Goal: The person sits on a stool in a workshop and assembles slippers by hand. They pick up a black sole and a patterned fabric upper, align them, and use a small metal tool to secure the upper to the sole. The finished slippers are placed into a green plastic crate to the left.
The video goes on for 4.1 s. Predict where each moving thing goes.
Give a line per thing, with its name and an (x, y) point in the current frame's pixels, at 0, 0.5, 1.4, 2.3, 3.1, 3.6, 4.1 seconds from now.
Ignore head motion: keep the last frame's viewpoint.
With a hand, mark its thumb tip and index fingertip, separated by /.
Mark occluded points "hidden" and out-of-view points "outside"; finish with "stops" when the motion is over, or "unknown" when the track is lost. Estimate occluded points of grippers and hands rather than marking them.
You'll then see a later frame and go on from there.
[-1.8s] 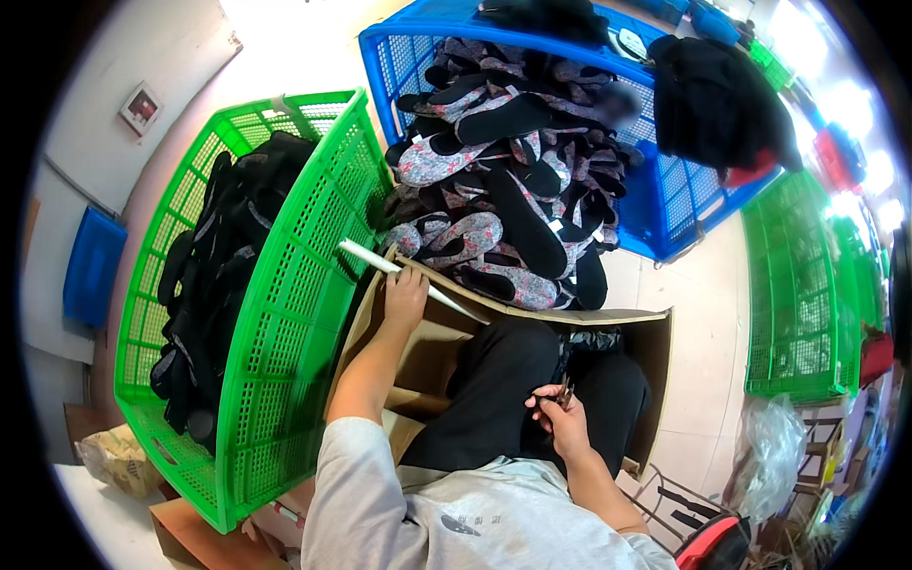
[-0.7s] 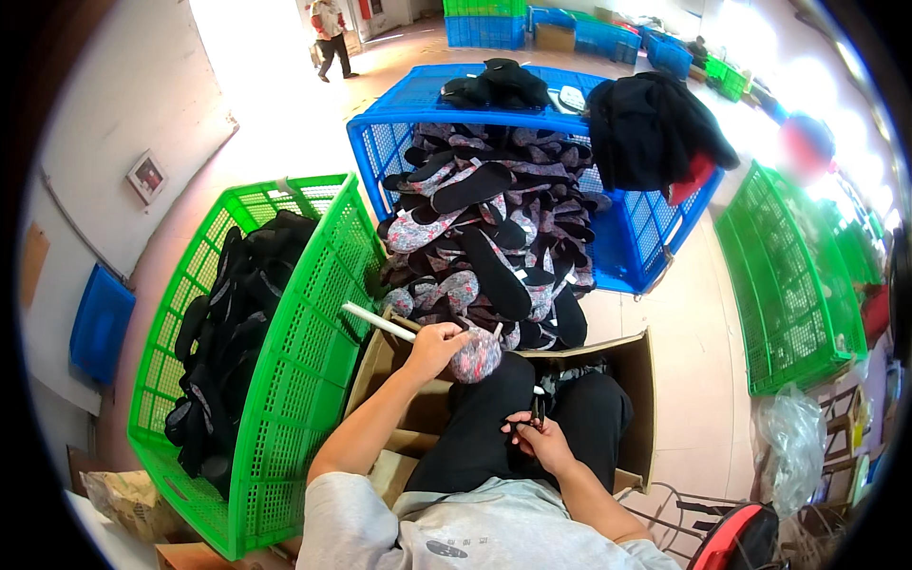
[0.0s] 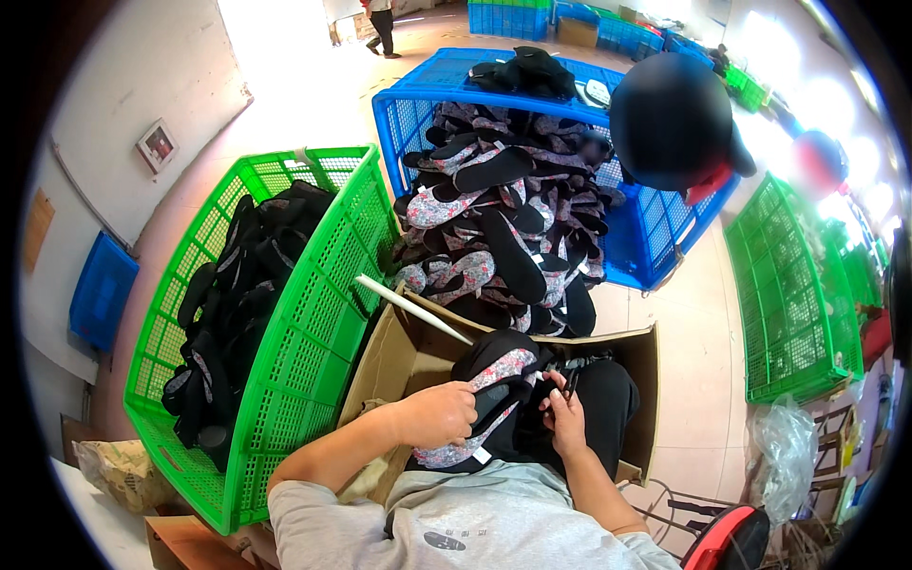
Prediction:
floral slipper with black sole: (477, 408) (485, 410) (485, 423) (487, 420) (489, 422) (488, 419) (475, 429)
small metal thread snips: (569, 388) (566, 389) (579, 377) (572, 381) (561, 377) (553, 376) hidden
left hand: (460, 443)/(453, 437) (476, 437)/(474, 427) (536, 402)/(541, 378) (552, 384)/(545, 378) (549, 365)/(544, 367) (575, 355)/(583, 347) (609, 432)/(662, 413)
right hand: (555, 389)/(550, 376) (540, 398)/(545, 382) (555, 375)/(553, 374) (548, 393)/(555, 386) (539, 383)/(543, 389) (531, 382)/(534, 388) (543, 388)/(540, 394)

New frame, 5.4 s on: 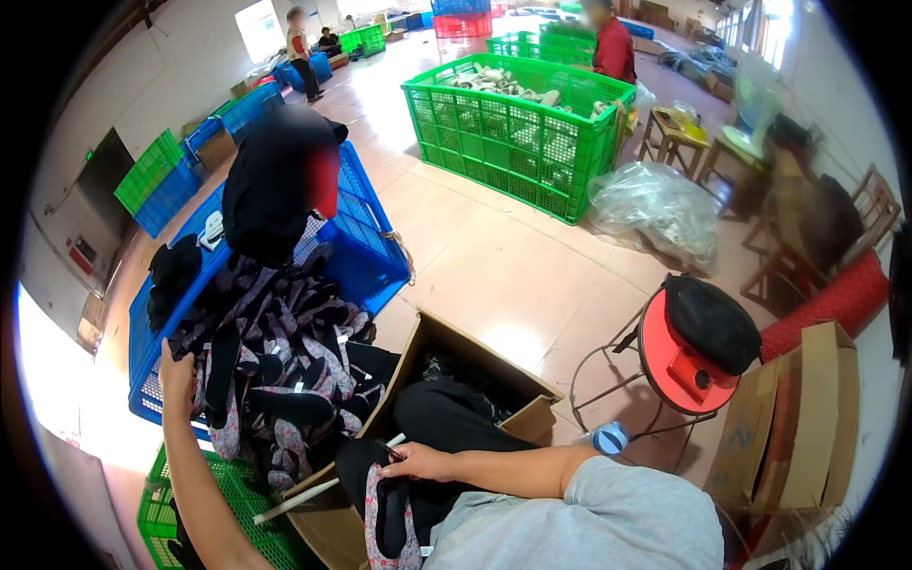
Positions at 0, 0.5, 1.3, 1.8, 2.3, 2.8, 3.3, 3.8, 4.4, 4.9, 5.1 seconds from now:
floral slipper with black sole: (389, 513) (388, 508) (388, 509) (388, 508) (388, 508) (391, 532) stops
small metal thread snips: (392, 453) (392, 454) (392, 453) (392, 454) (391, 453) (396, 451) (387, 444) (408, 458) (394, 480) stops
left hand: (188, 358)/(165, 338) (190, 346)/(167, 329) (180, 352)/(156, 334) (179, 353)/(157, 335) (196, 362)/(184, 343) (383, 479)/(380, 476) (388, 480)/(381, 476) (385, 474)/(385, 479) stops
right hand: (381, 472)/(384, 472) (381, 473)/(383, 474) (380, 474)/(391, 472) (381, 473)/(381, 473) (381, 473)/(381, 473) (385, 462)/(385, 465) (381, 467)/(380, 463) (405, 447)/(404, 457) (399, 477)/(408, 483) stops

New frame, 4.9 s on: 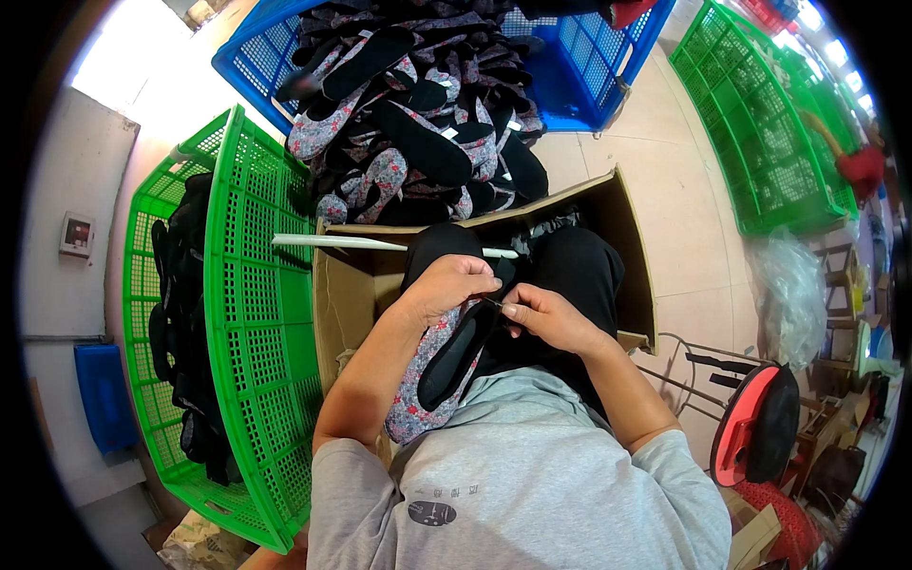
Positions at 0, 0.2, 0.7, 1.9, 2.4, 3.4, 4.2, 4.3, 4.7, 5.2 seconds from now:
small metal thread snips: (499, 305) (502, 304) (499, 303) (507, 325) (502, 328) (501, 327) (511, 306) (512, 306) (527, 275) (489, 296)
left hand: (497, 285)/(494, 291) (498, 285)/(494, 291) (500, 284)/(495, 291) (473, 304)/(484, 287) (479, 318)/(483, 306) (482, 318)/(483, 305) (478, 328)/(460, 302) (480, 328)/(461, 303) (477, 328)/(458, 305) (460, 320)/(451, 315)
right hand: (506, 310)/(506, 316) (509, 309)/(512, 315) (507, 309)/(510, 315) (518, 326)/(502, 332) (506, 334)/(498, 328) (503, 331)/(501, 329) (494, 318)/(494, 311) (495, 312)/(497, 311) (514, 286)/(511, 269) (499, 304)/(490, 290)

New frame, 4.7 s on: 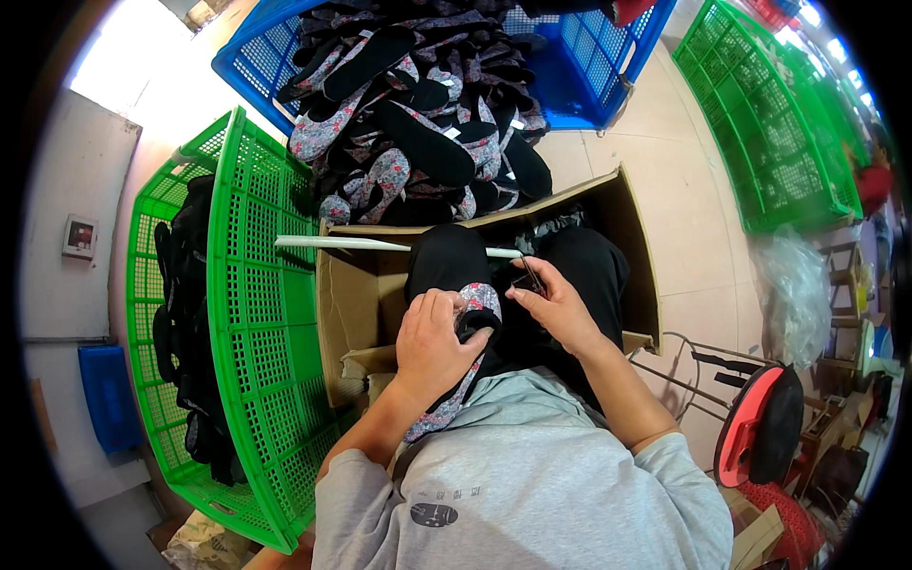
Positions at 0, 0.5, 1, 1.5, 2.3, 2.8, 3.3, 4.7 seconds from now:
floral slipper with black sole: (456, 359) (455, 358) (454, 363) (495, 314) (496, 338) (486, 374) (509, 398) (446, 284)
small metal thread snips: (532, 276) (493, 298) (509, 298) (505, 220) (509, 272) (523, 323) (515, 342) (552, 289)
left hand: (481, 330)/(461, 307) (463, 322)/(455, 318) (467, 318)/(455, 312) (498, 271)/(484, 267) (474, 299)/(486, 275) (480, 370)/(486, 366) (498, 392)/(521, 388) (364, 304)/(355, 303)
right hand: (519, 288)/(515, 270) (503, 306)/(494, 292) (495, 319)/(496, 286) (513, 251)/(513, 213) (526, 289)/(515, 274) (525, 358)/(506, 341) (517, 364)/(501, 343) (511, 303)/(520, 284)

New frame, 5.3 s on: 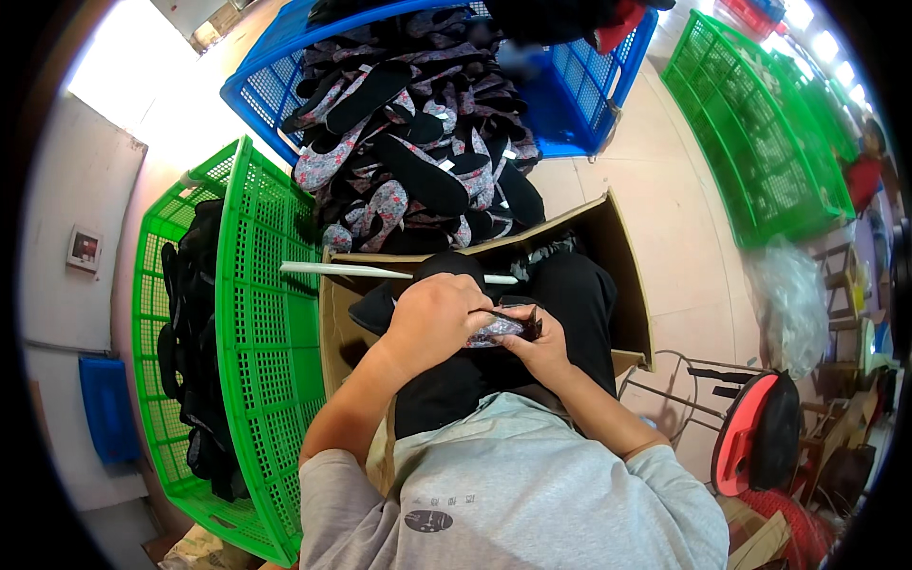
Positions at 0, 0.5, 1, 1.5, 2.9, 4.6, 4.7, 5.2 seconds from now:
floral slipper with black sole: (445, 316) (446, 300) stops
small metal thread snips: (524, 323) (531, 283) (521, 270) (518, 275) (549, 283) (482, 317) stops
left hand: (486, 320)/(484, 310) (452, 287)/(445, 283) (461, 309)/(456, 285) (454, 315)/(465, 293) (459, 302)/(458, 294) (468, 303)/(469, 296) stops
right hand: (499, 338)/(500, 313) (504, 292)/(507, 289) (508, 274)/(502, 283) (506, 281)/(500, 292) (547, 283)/(526, 289) (493, 314)/(478, 326) stops

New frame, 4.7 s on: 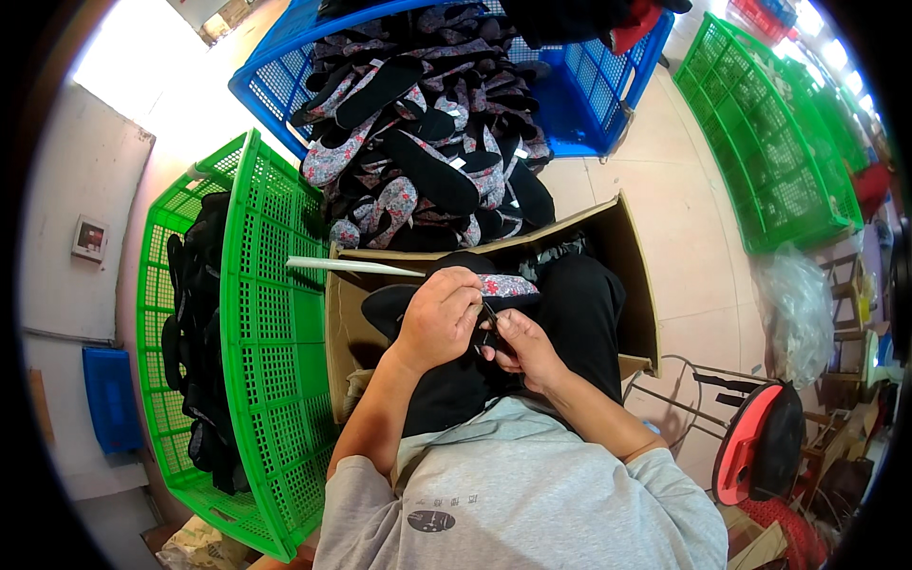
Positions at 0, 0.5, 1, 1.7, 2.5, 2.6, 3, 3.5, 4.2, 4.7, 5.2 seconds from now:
floral slipper with black sole: (450, 299) (452, 300) (456, 298) (461, 304) (504, 308) (496, 311) (477, 316) (469, 320) (449, 303) (464, 292) (467, 311)
small metal thread snips: (490, 319) (492, 318) (500, 326) (541, 294) (542, 312) (528, 328) (478, 359) (483, 318) (474, 260) (495, 263) (502, 291)
left hand: (477, 305)/(478, 298) (479, 305)/(480, 297) (480, 305)/(482, 298) (482, 365)/(481, 361) (481, 284)/(500, 295) (477, 288)/(497, 295) (457, 325)/(454, 317) (428, 326)/(425, 320) (438, 330)/(430, 323) (448, 323)/(437, 311) (446, 333)/(439, 332)
right hand: (502, 316)/(487, 328) (504, 316)/(488, 327) (511, 325)/(498, 331) (523, 298)/(516, 295) (538, 328)/(541, 304) (523, 345)/(528, 320) (480, 377)/(482, 353) (468, 336)/(477, 321) (451, 273)/(456, 273) (474, 270)/(481, 269) (484, 292)/(489, 296)

